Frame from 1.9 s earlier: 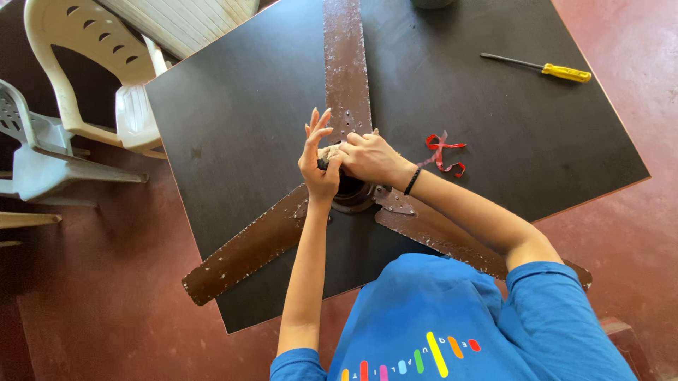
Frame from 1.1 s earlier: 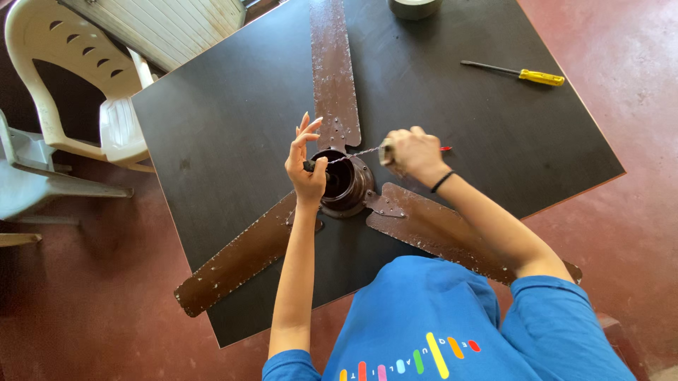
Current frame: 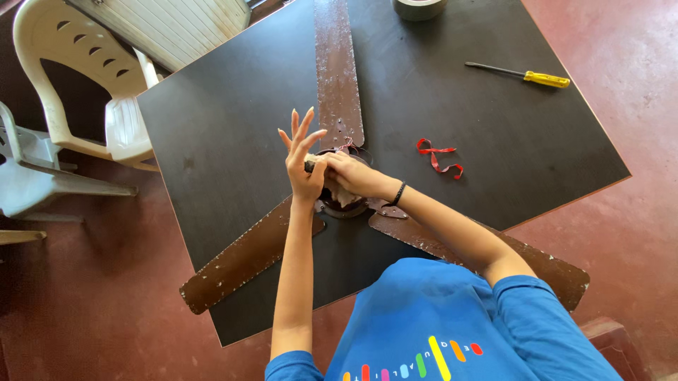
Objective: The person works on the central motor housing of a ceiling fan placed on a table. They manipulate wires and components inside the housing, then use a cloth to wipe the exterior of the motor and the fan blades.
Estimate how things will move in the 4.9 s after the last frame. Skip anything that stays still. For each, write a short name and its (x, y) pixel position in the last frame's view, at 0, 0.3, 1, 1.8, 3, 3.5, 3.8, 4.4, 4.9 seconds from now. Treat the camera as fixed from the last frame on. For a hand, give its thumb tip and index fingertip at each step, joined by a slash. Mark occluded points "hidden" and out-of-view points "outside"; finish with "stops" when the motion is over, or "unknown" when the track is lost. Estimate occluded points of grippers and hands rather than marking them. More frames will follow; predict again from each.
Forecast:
beige cleaning cloth: (337, 182) (334, 174) (326, 156) (332, 166) (345, 160) (346, 152) (338, 166) (333, 164) (341, 176)
left hand: (320, 154)/(327, 134) (322, 154)/(330, 138) (322, 155)/(328, 142) (324, 152)/(328, 142) (328, 156)/(331, 142) (327, 156)/(326, 132) (325, 150)/(325, 131) (318, 146)/(323, 128) (324, 148)/(321, 121)
right hand: (329, 176)/(314, 162) (329, 174)/(323, 160) (333, 170)/(329, 160) (334, 170)/(329, 161) (344, 170)/(339, 164) (339, 165)/(337, 159) (337, 166)/(335, 159) (329, 172)/(330, 163) (333, 169)/(331, 168)

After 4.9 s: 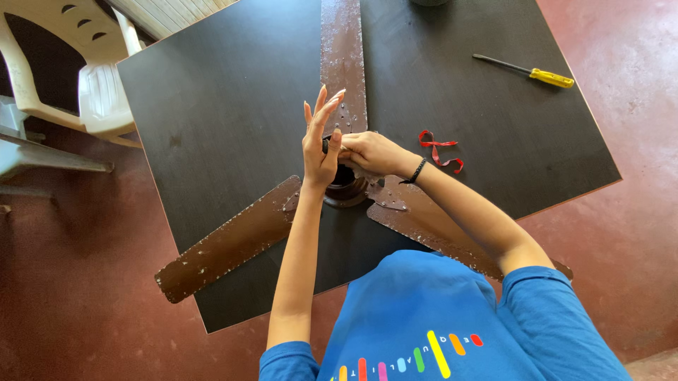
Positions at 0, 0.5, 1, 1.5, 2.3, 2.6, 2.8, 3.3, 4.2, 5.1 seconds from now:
beige cleaning cloth: (350, 161) (357, 145) (362, 161) (368, 167) (324, 149) (325, 148) (323, 148) (340, 152) (338, 181) (387, 122)
left hand: (339, 129)/(338, 101) (341, 128)/(340, 101) (338, 129)/(345, 96) (350, 161)/(328, 122) (337, 167)/(343, 158) (337, 164)/(336, 147) (334, 168)/(338, 153) (334, 145)/(308, 95) (343, 117)/(309, 124) (361, 118)/(326, 125)
right hand: (342, 153)/(340, 152) (353, 147)/(343, 142) (349, 132)/(349, 131) (344, 145)/(340, 142) (327, 174)/(308, 163) (322, 153)/(317, 146) (334, 129)/(325, 126) (350, 131)/(337, 117) (340, 155)/(335, 132) (400, 120)/(392, 105)

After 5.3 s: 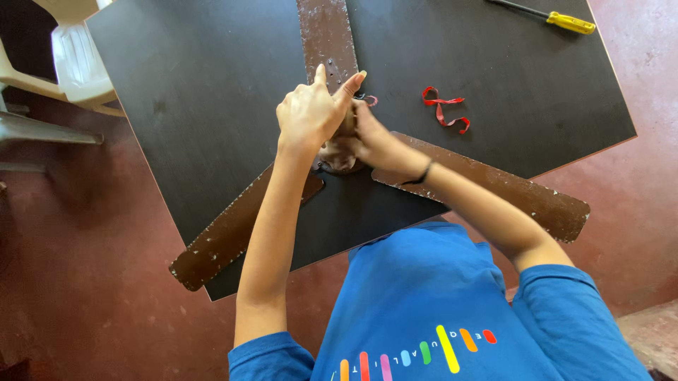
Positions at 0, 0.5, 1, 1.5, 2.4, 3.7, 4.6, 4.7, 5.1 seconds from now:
beige cleaning cloth: (341, 143) (335, 150) (335, 151) (372, 106) (350, 109) (433, 102) (340, 111) (342, 112) (354, 109)
left hand: (362, 77)/(317, 65) (360, 85)/(314, 68) (359, 82)/(318, 69) (361, 81)/(323, 71) (334, 77)/(320, 87) (321, 87)/(321, 95) (319, 97)/(309, 76) (319, 99)/(310, 82) (321, 94)/(316, 93)
right hand: (346, 135)/(336, 102) (330, 133)/(332, 120) (336, 132)/(333, 124) (377, 101)/(373, 90) (356, 116)/(355, 111) (436, 100)/(434, 79) (343, 119)/(335, 108) (346, 117)/(338, 107) (361, 120)/(356, 108)

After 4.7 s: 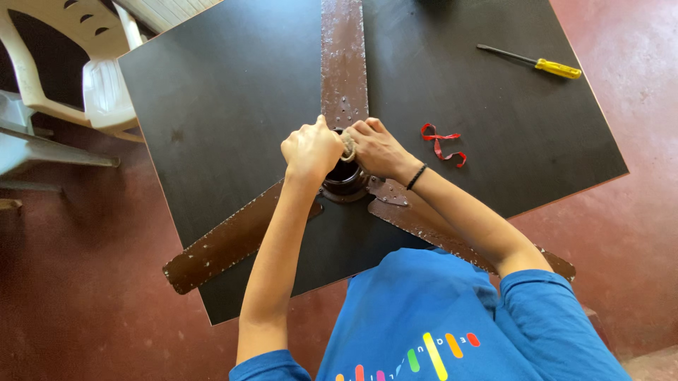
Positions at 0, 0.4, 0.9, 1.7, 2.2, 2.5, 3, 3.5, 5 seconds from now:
beige cleaning cloth: (347, 146) (358, 143) (379, 151) (426, 149) (424, 126) (370, 150) (351, 160) (382, 145) (428, 152)
left hand: (326, 135)/(318, 120) (329, 131)/(323, 129) (323, 131)/(320, 134) (322, 129)/(320, 130) (326, 132)/(324, 127) (326, 132)/(325, 123) (326, 132)/(323, 120) (330, 132)/(326, 113) (317, 131)/(311, 114)
right hand: (351, 150)/(343, 141) (364, 153)/(360, 143) (383, 152)/(368, 144) (432, 154)/(429, 140) (425, 132)/(430, 121) (374, 156)/(369, 140) (345, 167)/(343, 163) (383, 117)/(373, 111) (438, 141)/(432, 135)

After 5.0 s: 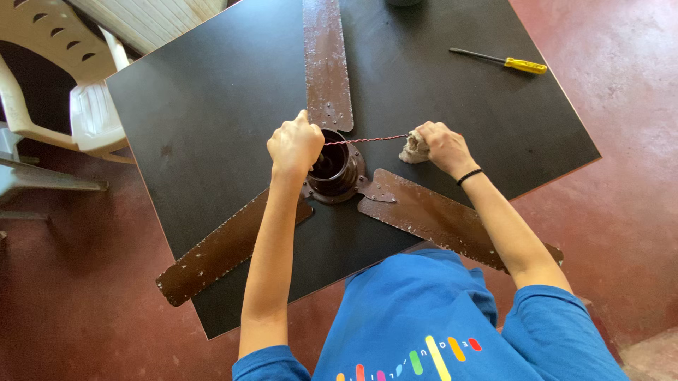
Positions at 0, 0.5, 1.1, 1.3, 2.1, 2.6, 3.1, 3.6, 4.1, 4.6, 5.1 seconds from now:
brown three-blade ceiling fan: (334, 173) (337, 177) (342, 178) (353, 177) (374, 176) (370, 179) (371, 176) (376, 169) (374, 162) (379, 152) (381, 142)
beige cleaning cloth: (414, 148) (450, 169) (445, 174) (447, 172) (448, 188) (449, 189) (449, 188) (446, 190) (461, 169) (446, 151) (439, 145)
left hand: (305, 131)/(298, 116) (310, 125)/(305, 129) (311, 116)/(302, 123) (323, 120)/(302, 135) (326, 129)/(304, 129) (320, 129)/(296, 128) (316, 128)/(294, 127) (312, 132)/(291, 128) (300, 134)/(286, 130) (315, 128)/(303, 123) (320, 123)/(313, 120)
right hand: (422, 136)/(416, 131) (476, 164)/(465, 151) (452, 193)/(437, 184) (450, 193)/(435, 181) (436, 215)/(422, 204) (438, 215)/(424, 202) (434, 216)/(424, 206) (435, 220)/(418, 207) (453, 171)/(446, 160) (442, 135)/(426, 129) (429, 142)/(417, 128)

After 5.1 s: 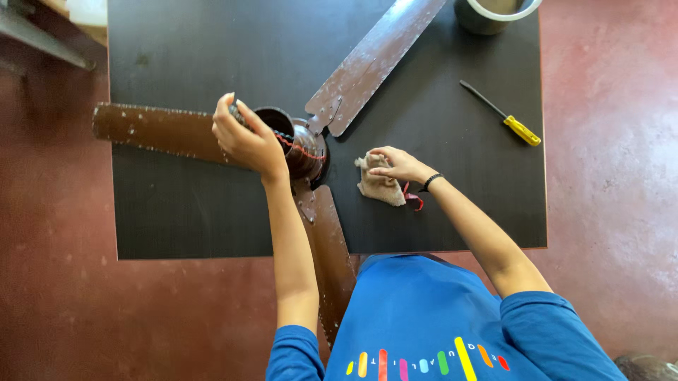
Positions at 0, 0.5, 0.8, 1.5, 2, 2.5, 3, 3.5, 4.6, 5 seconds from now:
brown three-blade ceiling fan: (297, 151) (298, 130) (299, 127) (305, 119) (306, 123) (308, 117) (305, 116) (302, 122) (283, 147) (276, 148)
beige cleaning cloth: (379, 180) (379, 171) (379, 171) (379, 171) (379, 171) (379, 171) (379, 171) (379, 171) (337, 142) (282, 139)
round metal pot: (495, 10) (495, 10) outside outside outside outside (459, 11) (452, 16) (436, 33) (436, 33)
left hand: (236, 104)/(231, 97) (235, 107)/(233, 104) (222, 121)/(226, 126) (218, 123)/(228, 127) (224, 122)/(236, 126) (233, 112)/(247, 118) (234, 110)/(247, 115) (235, 107)/(244, 110) (253, 104)/(249, 101) (238, 103)/(239, 101)
right hand: (374, 172)/(372, 154) (484, 57)/(477, 68) (489, 27)/(499, 48) (518, 27)/(533, 26) (550, 30)/(569, 25) (506, 40)/(518, 33) (474, 56)/(484, 49) (472, 59)/(485, 56) (356, 132)/(350, 126) (291, 140)/(286, 119)

